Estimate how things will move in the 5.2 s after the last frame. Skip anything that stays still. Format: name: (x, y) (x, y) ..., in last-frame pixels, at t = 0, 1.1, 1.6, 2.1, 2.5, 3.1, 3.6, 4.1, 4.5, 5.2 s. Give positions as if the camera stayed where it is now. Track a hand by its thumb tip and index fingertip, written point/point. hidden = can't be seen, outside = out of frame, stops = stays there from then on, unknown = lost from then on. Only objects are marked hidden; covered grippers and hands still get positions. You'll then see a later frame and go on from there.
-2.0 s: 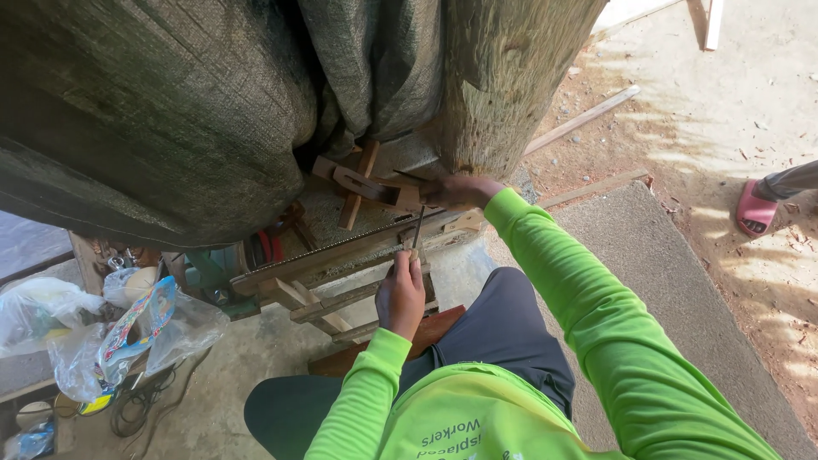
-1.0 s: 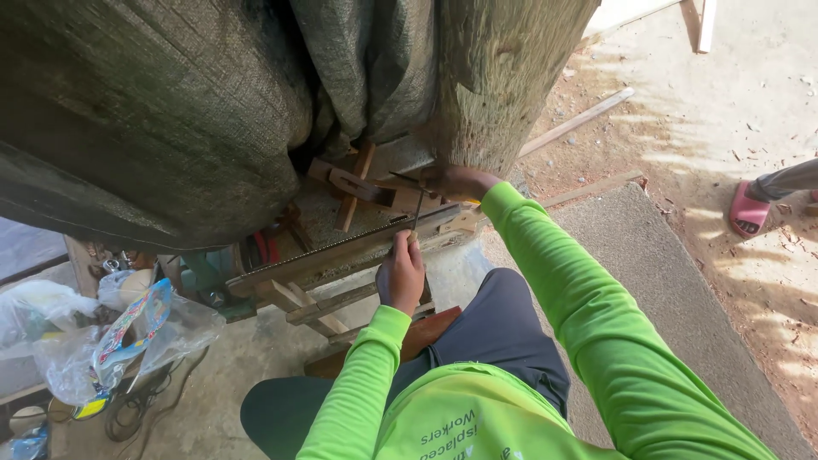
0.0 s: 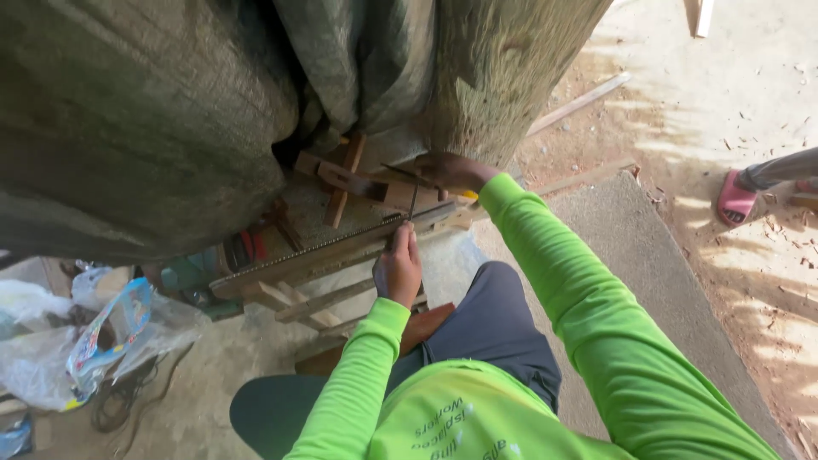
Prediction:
thin metal hand file: (412, 210) (408, 229) (407, 204) (406, 203) (406, 203) (410, 204) (411, 200) (406, 200) (409, 203) (407, 208)
left hand: (414, 235)/(412, 223) (407, 262)/(403, 250) (409, 231)/(407, 221) (405, 225)/(405, 222) (404, 226)/(403, 222) (409, 225)/(408, 218) (409, 226)/(408, 218) stops
right hand: (418, 174)/(416, 177) (416, 199)/(413, 195) (414, 169)/(419, 174) (418, 173)/(413, 169) (420, 171)/(416, 172) (425, 170)/(425, 173) (422, 168)/(418, 160) (423, 176)/(415, 160) (424, 169)/(420, 160) (421, 182)/(415, 181)

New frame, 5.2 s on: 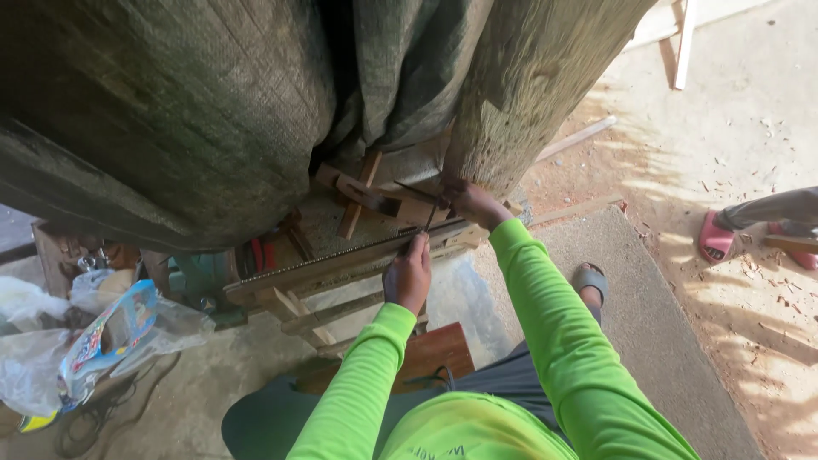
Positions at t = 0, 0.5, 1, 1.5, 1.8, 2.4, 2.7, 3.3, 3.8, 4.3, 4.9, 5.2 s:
thin metal hand file: (429, 221) (430, 216) (426, 234) (433, 217) (433, 219) (436, 218) (435, 218) (428, 239) (433, 220) (428, 233) (433, 219) (434, 221)
left hand: (429, 242)/(427, 233) (429, 245)/(427, 236) (427, 263)/(423, 253) (433, 246)/(431, 237) (434, 248)/(431, 237) (434, 248)/(432, 237) (435, 248)/(432, 239) (428, 269)/(424, 253) (434, 248)/(431, 239) (429, 258)/(425, 247) (432, 245)/(431, 242) (432, 247)/(429, 241)

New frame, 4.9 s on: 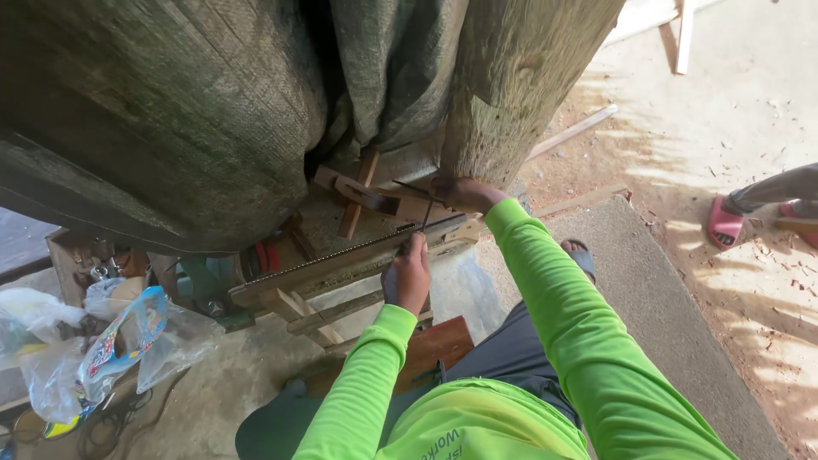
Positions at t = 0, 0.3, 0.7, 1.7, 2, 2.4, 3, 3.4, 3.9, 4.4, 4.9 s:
right hand: (444, 203)/(431, 194) (447, 207)/(433, 200) (439, 199)/(430, 192) (431, 198)/(429, 198) (431, 195)/(431, 198) (430, 195)/(428, 196) (429, 197)/(430, 204) (438, 201)/(430, 197) (429, 193)/(432, 200) (433, 205)/(428, 202) (423, 195)/(422, 201)

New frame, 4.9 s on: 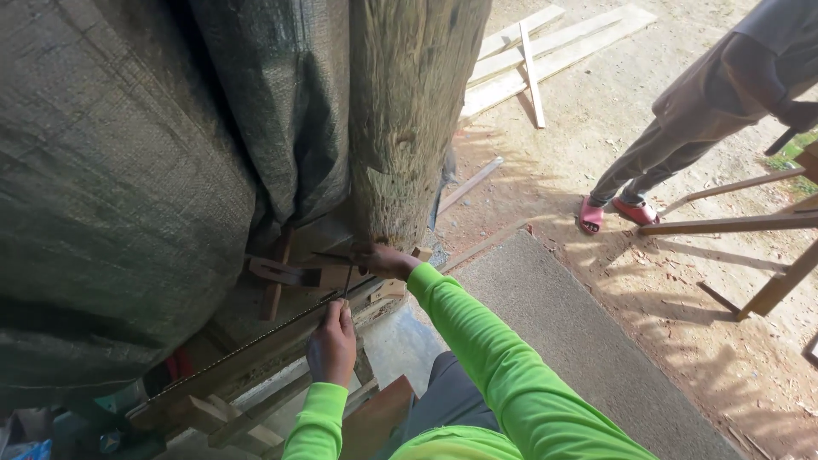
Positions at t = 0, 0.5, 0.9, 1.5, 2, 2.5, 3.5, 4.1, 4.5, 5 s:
left hand: (347, 310)/(343, 303) (348, 308)/(344, 301) (349, 311)/(347, 305) (355, 307)/(350, 299) (356, 307)/(349, 288) (358, 307)/(350, 284) (355, 312)/(346, 290) (357, 311)/(349, 292) (354, 311)/(347, 293) (361, 321)/(355, 305)
right hand: (350, 257)/(351, 263) (350, 256)/(349, 261) (352, 259)/(353, 255) (416, 116)/(468, 75) (413, 114)/(463, 70) (417, 120)/(463, 78) (425, 113)/(471, 70) (415, 113)/(463, 72) (425, 118)/(470, 75) (371, 251)/(374, 236)

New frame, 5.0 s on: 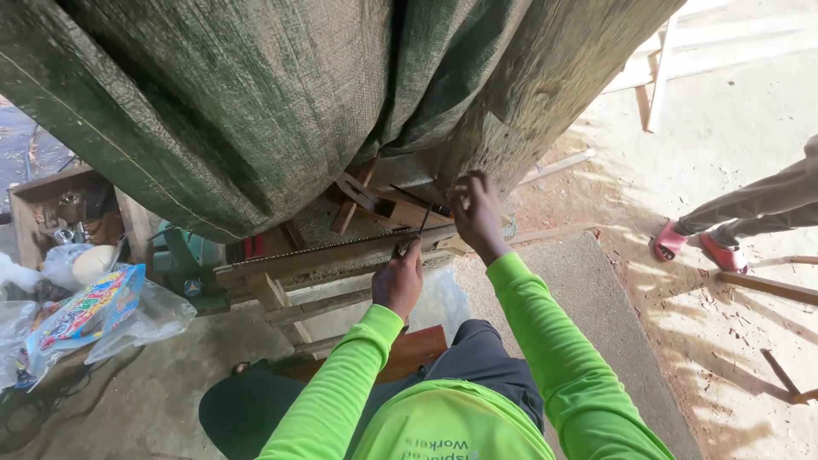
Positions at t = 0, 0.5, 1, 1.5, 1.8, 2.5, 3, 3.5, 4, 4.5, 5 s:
left hand: (420, 256)/(419, 240) (418, 267)/(416, 244) (425, 253)/(423, 231) (424, 265)/(421, 248) stops
right hand: (454, 195)/(460, 182) (427, 213)/(426, 207) (432, 200)/(426, 193) (432, 213)/(433, 213) (432, 215)/(432, 214) (433, 213)/(431, 210) (434, 212)/(434, 208) (437, 212)/(440, 215) stops

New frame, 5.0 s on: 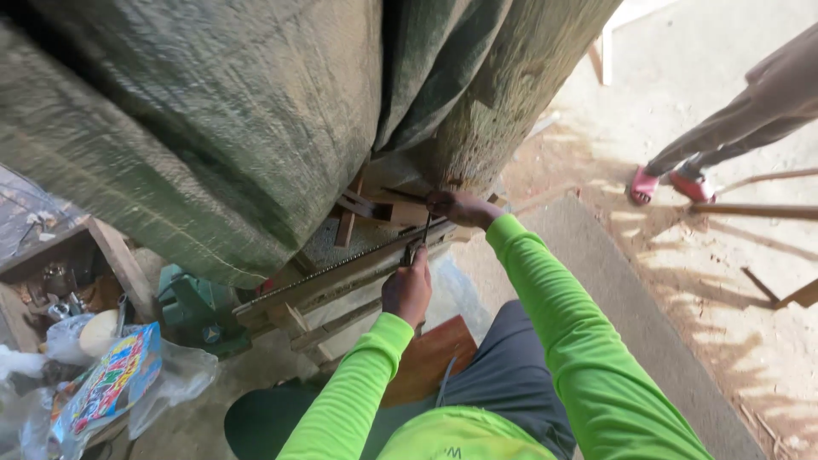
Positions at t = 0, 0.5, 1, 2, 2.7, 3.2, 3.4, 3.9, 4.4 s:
thin metal hand file: (426, 231) (425, 238) (424, 236) (425, 233) (316, 290) (321, 283) stops
left hand: (425, 267)/(424, 253) (427, 267)/(424, 254) (427, 265)/(424, 253) (427, 265)/(423, 249) (321, 325)/(311, 311) (321, 320)/(312, 306) (324, 319)/(315, 302) stops
right hand: (432, 209)/(431, 209) (430, 214)/(427, 205) (427, 213)/(427, 211) (427, 211)/(426, 208) (322, 262)/(311, 252) (340, 255)/(324, 253) (338, 258)/(325, 250) (339, 253)/(323, 251) (335, 253)/(317, 252)

